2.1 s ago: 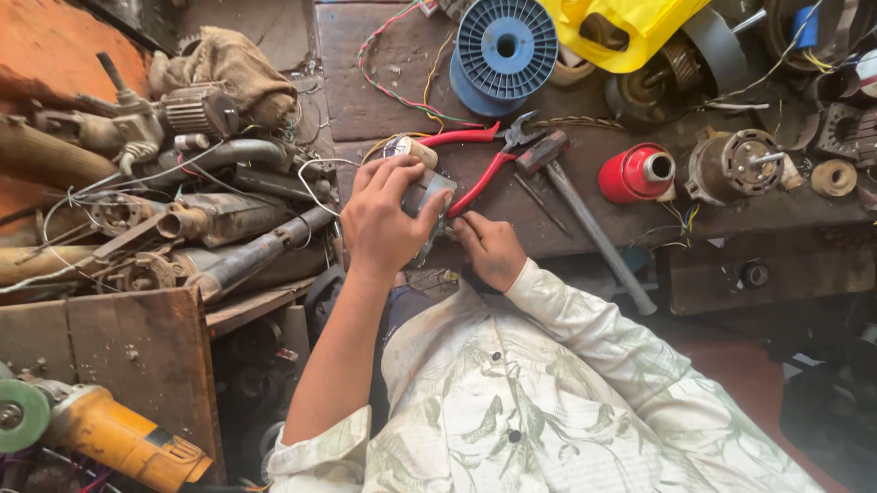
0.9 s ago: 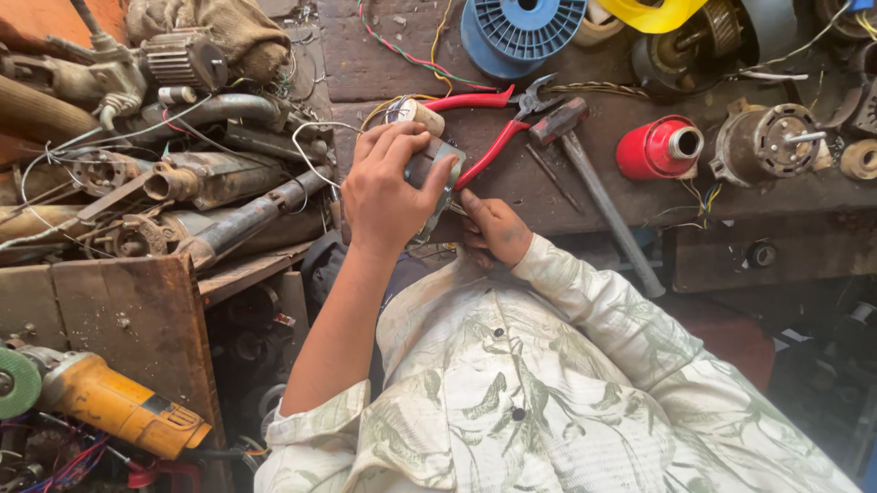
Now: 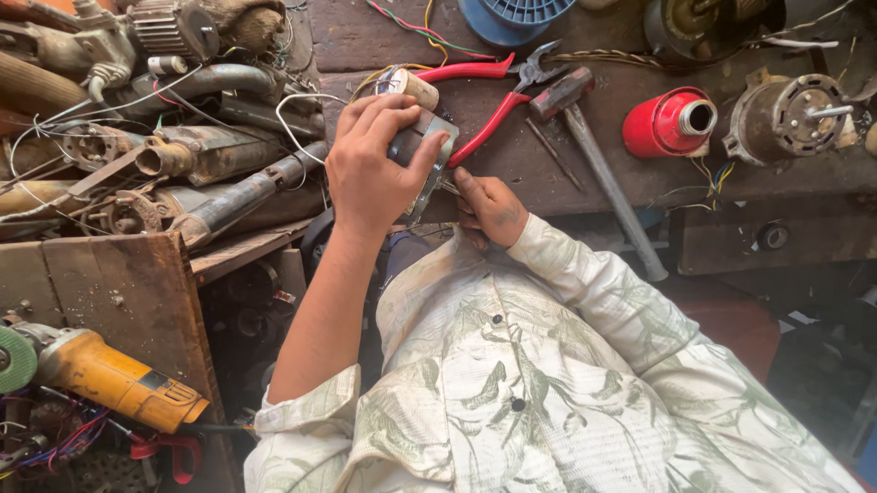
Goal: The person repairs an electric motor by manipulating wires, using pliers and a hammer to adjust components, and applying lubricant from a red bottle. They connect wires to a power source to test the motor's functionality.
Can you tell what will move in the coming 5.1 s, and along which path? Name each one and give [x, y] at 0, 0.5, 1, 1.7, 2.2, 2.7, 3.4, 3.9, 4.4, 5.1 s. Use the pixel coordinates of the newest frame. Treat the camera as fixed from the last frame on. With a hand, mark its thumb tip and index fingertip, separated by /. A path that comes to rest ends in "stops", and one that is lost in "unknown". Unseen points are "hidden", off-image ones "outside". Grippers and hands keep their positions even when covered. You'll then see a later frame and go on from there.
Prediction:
grey electric motor: [414, 157] [412, 166] [432, 196] [417, 239] [440, 271] [447, 278] [445, 277] [448, 280] stops
cream cylindrical capacitor: [408, 90] [417, 97] [408, 123] hidden hidden hidden hidden hidden hidden hidden
left hand: [438, 136]/[415, 115] [418, 139]/[401, 120] [425, 234]/[380, 161] [411, 219]/[443, 188] [435, 249]/[471, 216] [438, 253]/[475, 219] [434, 250]/[468, 217] [440, 257]/[470, 219] [442, 261]/[470, 223] [447, 261]/[472, 223]
right hand: [461, 170]/[472, 210] [453, 196]/[461, 211] [450, 237]/[476, 221] [423, 285]/[435, 254] [458, 334]/[477, 299] [473, 348]/[491, 311] [473, 357]/[491, 321] [476, 362]/[491, 323] [480, 369]/[499, 328] [476, 352]/[499, 324]

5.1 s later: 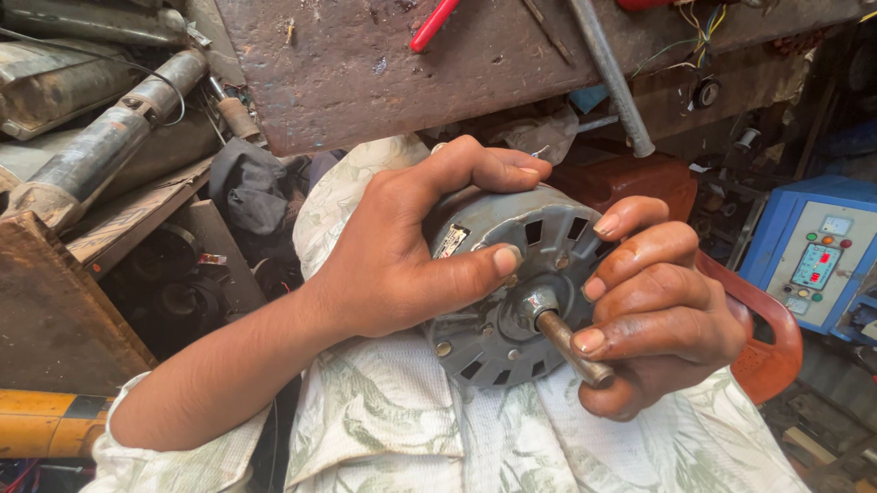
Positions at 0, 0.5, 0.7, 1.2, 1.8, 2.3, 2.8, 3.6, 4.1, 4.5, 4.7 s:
grey electric motor: [514, 286] [504, 271] [484, 257] [470, 230] [484, 226] [495, 230] [482, 189] [537, 183] [555, 213] [551, 230] [556, 234]
red metal oil bottle: [647, 3] [647, 3] [647, 3] [647, 3] [647, 3] [647, 3] [647, 3] [865, 27] [831, 186] [799, 238] [791, 244]
left hand: [508, 265]/[520, 183] [465, 231]/[486, 174] [434, 211]/[471, 167] [425, 170]/[475, 151] [446, 165]/[498, 155] [465, 166]/[511, 156] [412, 127]/[470, 101] [473, 124]/[514, 86] [497, 152]/[536, 106] [501, 169]/[538, 119] [505, 175]/[545, 121]
right hand: [570, 392]/[592, 342] [666, 301]/[599, 215] [636, 258]/[556, 188] [613, 211]/[564, 177] [637, 235]/[601, 189] [658, 234]/[620, 201] [663, 64]/[762, 37] [712, 87]/outside [698, 197]/outside [673, 250]/[873, 225] [644, 274]/[849, 235]

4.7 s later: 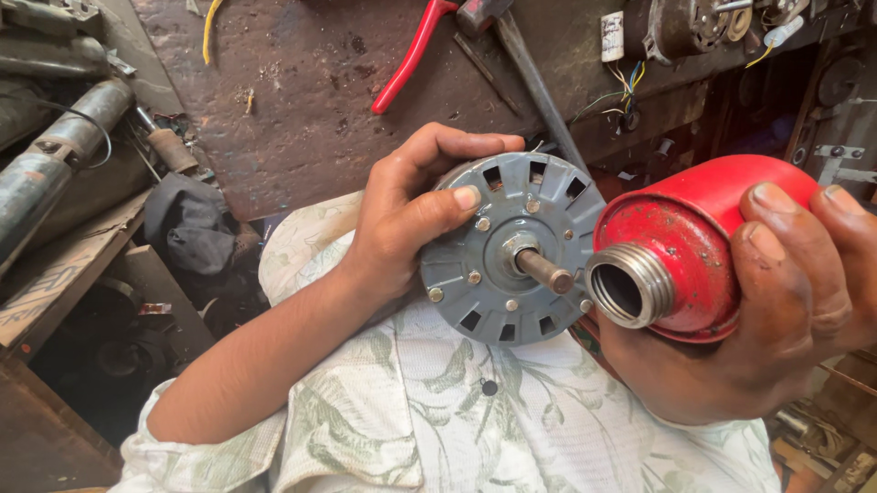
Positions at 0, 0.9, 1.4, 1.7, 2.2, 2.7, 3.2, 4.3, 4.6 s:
grey electric motor: [513, 248] [510, 253] [512, 253] [513, 252] [510, 251] [511, 253] [521, 255] [539, 248] [538, 250]
red metal oil bottle: [699, 249] [689, 257] [692, 258] [691, 257] [688, 257] [691, 260] [718, 274] [738, 264] [746, 269]
left hand: [465, 198]/[496, 148] [463, 205]/[494, 152] [465, 205]/[498, 152] [461, 206]/[496, 151] [460, 206]/[495, 152] [461, 207]/[496, 152] [471, 208]/[505, 158] [497, 217]/[510, 169] [497, 217]/[508, 168]
right hand: [590, 279]/[739, 240] [575, 276]/[722, 255] [596, 287]/[718, 257] [603, 281]/[714, 261] [601, 265]/[710, 258] [617, 287]/[717, 265] [607, 302]/[735, 293] [631, 318]/[741, 313] [614, 307]/[747, 311]

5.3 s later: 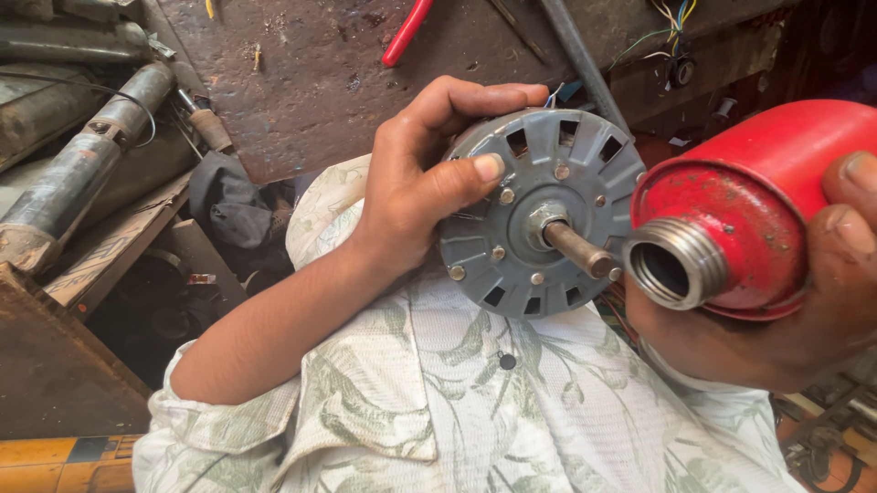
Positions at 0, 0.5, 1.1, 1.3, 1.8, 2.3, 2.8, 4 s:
grey electric motor: [540, 212] [557, 219] [468, 160] [450, 154] [444, 125] [462, 116] [474, 116] [450, 124]
red metal oil bottle: [751, 208] [772, 86] [673, 22] [676, 20] [722, 21] stops
left hand: [485, 173]/[507, 114] [493, 208]/[478, 104] [433, 168]/[356, 79] [435, 157]/[374, 71] [479, 137]/[448, 61] [489, 131]/[466, 56] [493, 133]/[472, 56] [501, 150]/[484, 89]
right hand: [648, 246]/[834, 229] [692, 117]/[844, 67] [627, 46]/outside [628, 57]/[738, 1] [488, 158]/[507, 115] [511, 103]/[528, 185] [520, 153]/[520, 125] [496, 123]/[488, 136]

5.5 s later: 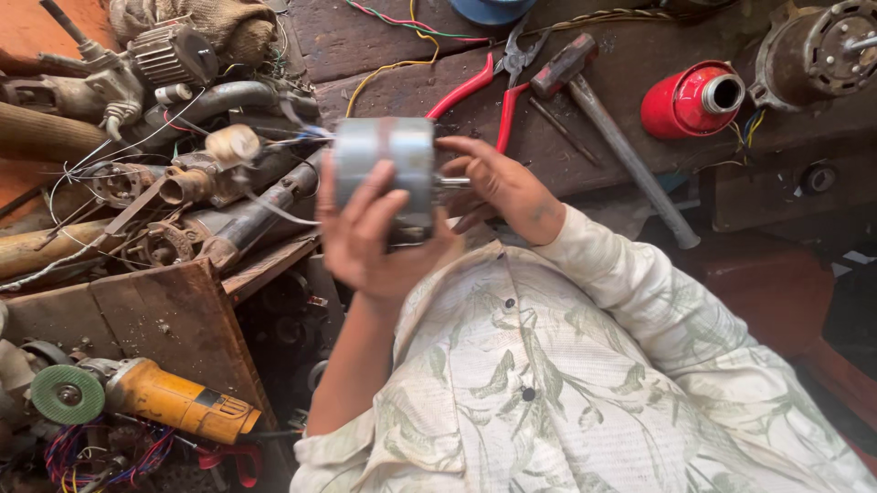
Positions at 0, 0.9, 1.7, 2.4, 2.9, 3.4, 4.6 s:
grey electric motor: [385, 178] [438, 130] [437, 130] [437, 130] [437, 130] [433, 112] [417, 70]
cream cylindrical capacitor: [233, 145] [307, 151] [299, 229] [356, 211] [351, 149] [338, 137] [228, 82]
red-handled pliers: [497, 86] [492, 71] [497, 78] [497, 78] [497, 78] [488, 57] [512, 53]
hammer with metal handle: [619, 140] [577, 58] [628, 139] [623, 131] [638, 123] stops
thin metal punch rod: [563, 130] hidden hidden hidden hidden hidden [610, 107]
left hand: [433, 203]/[396, 196] [369, 236]/[362, 234] [327, 218]/[284, 218] [370, 221]/[339, 208] [370, 152]/[324, 152] [350, 144]/[326, 113] [258, 43]/[240, 57]
right hand: [480, 170]/[450, 145] [509, 121]/[486, 72] [561, 70]/[567, 29] [546, 109]/[553, 83] [532, 104]/[521, 59] [496, 133]/[483, 86] [467, 134]/[496, 66]

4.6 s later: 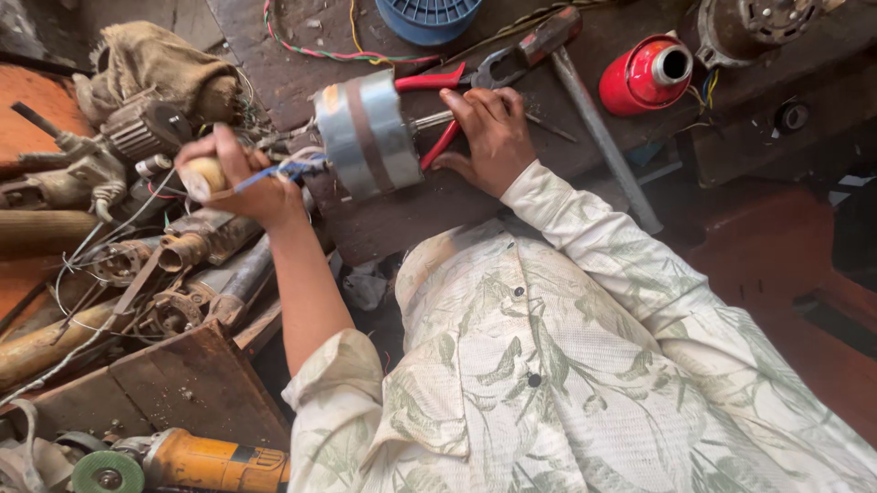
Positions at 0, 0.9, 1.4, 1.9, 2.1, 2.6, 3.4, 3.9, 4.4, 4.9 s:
grey electric motor: [366, 134] [409, 139] [429, 133] stops
cream cylindrical capacitor: [203, 177] [267, 196] [319, 260] [378, 268] [383, 262] hidden hidden hidden hidden hidden
red-handled pliers: [449, 97] [456, 111] [485, 117] stops
left hand: [222, 133]/[209, 150] [292, 165]/[275, 176] [353, 236]/[306, 225] [354, 258]/[380, 234] [367, 249]/[368, 217] [446, 270]/[442, 257] [437, 230]/[429, 220] [441, 225]/[436, 213] [440, 220]/[440, 199] [442, 224]/[443, 200]
right hand: [437, 164]/[448, 97] [466, 144]/[458, 108] [491, 187]/[489, 171] [422, 208]/[403, 194] [423, 210]/[416, 194] [478, 194]/[492, 191] [455, 218]/[452, 209] [451, 216]/[452, 204] [462, 206]/[460, 204] [461, 196]/[467, 193]

